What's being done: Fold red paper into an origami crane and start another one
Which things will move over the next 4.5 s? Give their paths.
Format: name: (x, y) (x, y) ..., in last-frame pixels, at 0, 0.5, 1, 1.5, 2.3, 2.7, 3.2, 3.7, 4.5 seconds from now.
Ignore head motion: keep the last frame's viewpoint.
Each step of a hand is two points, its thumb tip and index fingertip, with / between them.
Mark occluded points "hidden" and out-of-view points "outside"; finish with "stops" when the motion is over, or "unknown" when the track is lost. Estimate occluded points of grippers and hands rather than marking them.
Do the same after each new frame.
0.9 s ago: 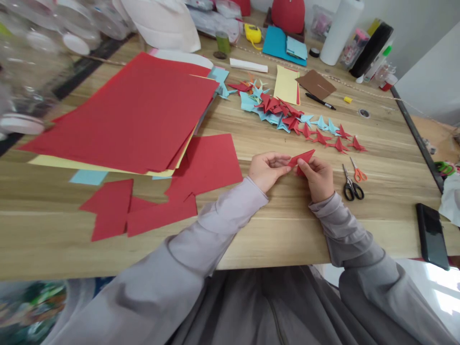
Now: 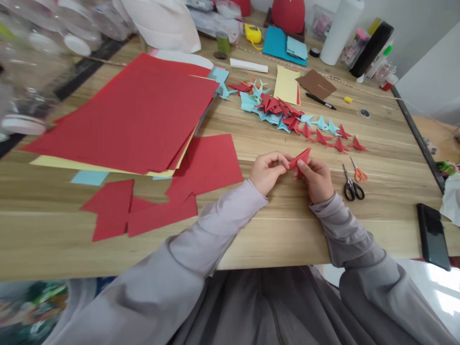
left hand: (289, 168)/(288, 169) (297, 160)/(291, 161) (297, 167)/(294, 160) (296, 170)/(303, 169) (300, 165)/(294, 165) (302, 165)/(287, 162) (300, 162)/(288, 162) (298, 163)/(290, 161) (301, 166)/(290, 160)
right hand: (297, 160)/(296, 169) (300, 159)/(300, 170) (301, 158)/(301, 170) (300, 158)/(304, 171) (298, 164)/(298, 168) (293, 168)/(296, 169) (292, 170)/(297, 171) (299, 163)/(300, 171) (290, 170)/(293, 173)

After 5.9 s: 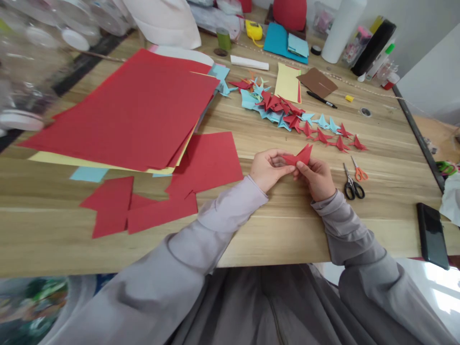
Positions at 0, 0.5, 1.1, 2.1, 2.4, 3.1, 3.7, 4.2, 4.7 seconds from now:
left hand: (302, 168)/(292, 158) (301, 169)/(293, 157) (300, 162)/(290, 161) (302, 165)/(295, 158) (298, 164)/(293, 158) (300, 169)/(294, 153) (302, 163)/(294, 162) (299, 157)/(292, 159) (305, 168)/(292, 163)

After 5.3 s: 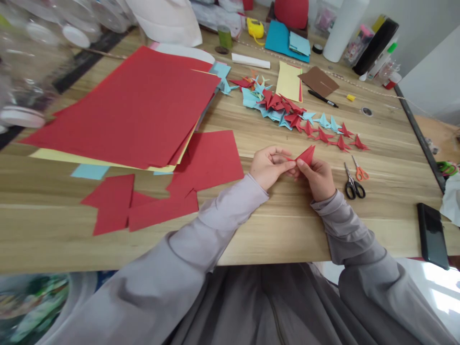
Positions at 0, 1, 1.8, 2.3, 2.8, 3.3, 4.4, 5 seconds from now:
left hand: (303, 164)/(289, 155) (303, 168)/(293, 156) (301, 160)/(290, 153) (299, 158)/(289, 152) (299, 158)/(287, 150) (299, 159)/(288, 149) (294, 155)/(286, 149) (293, 153)/(285, 146)

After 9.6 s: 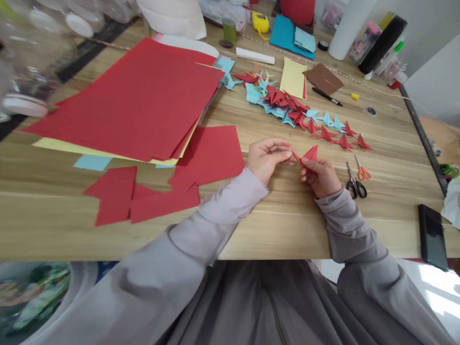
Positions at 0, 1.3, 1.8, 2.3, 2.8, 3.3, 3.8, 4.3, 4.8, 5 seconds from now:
red origami crane: (310, 155) (315, 164) (314, 165) (315, 165) (314, 165) (312, 166) (314, 165) (310, 166) stops
left hand: (296, 152)/(290, 146) (296, 148)/(289, 142) (303, 157)/(294, 149) (301, 154)/(294, 149) (302, 158)/(294, 147) (299, 153)/(294, 150) (300, 156)/(295, 146) stops

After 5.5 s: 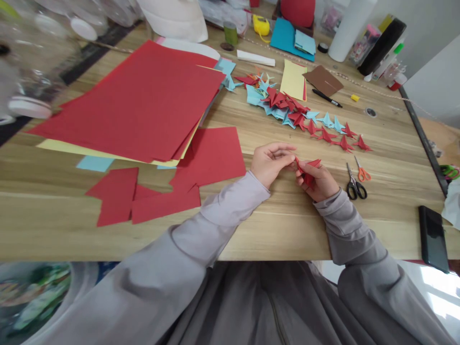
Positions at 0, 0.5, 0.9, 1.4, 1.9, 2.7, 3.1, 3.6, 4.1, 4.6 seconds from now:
red origami crane: (309, 169) (311, 167) (314, 166) (313, 166) (312, 166) (306, 158) (307, 159) (308, 158) (310, 157) (303, 150)
left hand: (299, 157)/(296, 150) (295, 150)/(291, 147) (303, 160)/(294, 151) (301, 159)/(294, 146) (298, 153)/(294, 144) (294, 148)/(286, 142) (299, 155)/(292, 151) (306, 164)/(297, 154) (306, 164)/(299, 155) (298, 154)/(292, 145)

